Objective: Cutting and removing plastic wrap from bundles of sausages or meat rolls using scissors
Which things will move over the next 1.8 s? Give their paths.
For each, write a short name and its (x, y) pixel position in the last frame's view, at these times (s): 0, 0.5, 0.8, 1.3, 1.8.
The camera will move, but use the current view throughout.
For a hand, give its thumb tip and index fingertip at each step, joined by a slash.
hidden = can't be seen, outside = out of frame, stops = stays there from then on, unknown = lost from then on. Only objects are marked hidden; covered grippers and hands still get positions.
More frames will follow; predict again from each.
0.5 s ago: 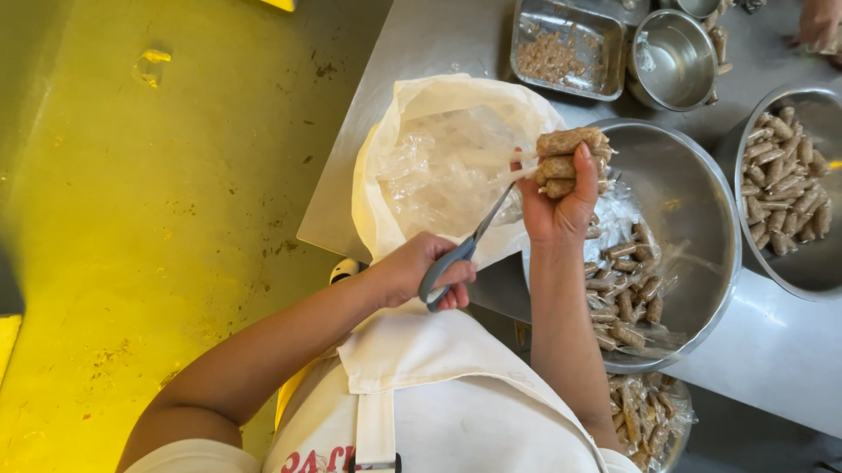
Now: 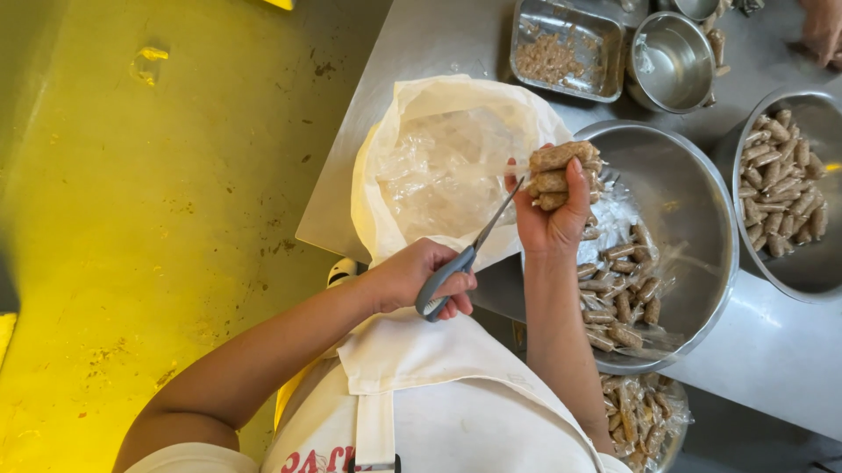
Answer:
gray-handled scissors: (466, 256) (452, 254) (451, 246) (442, 239) (524, 230)
bundle of brown sausages: (563, 175) (559, 184) (544, 187) hidden hidden
left hand: (475, 283)/(472, 289) (457, 284)/(456, 285) (458, 272)/(455, 279) (452, 256)/(448, 270) (534, 255)/(526, 260)
right hand: (573, 161)/(567, 154) (550, 174)/(571, 166) (520, 182)/(552, 172) outside (610, 245)/(616, 260)

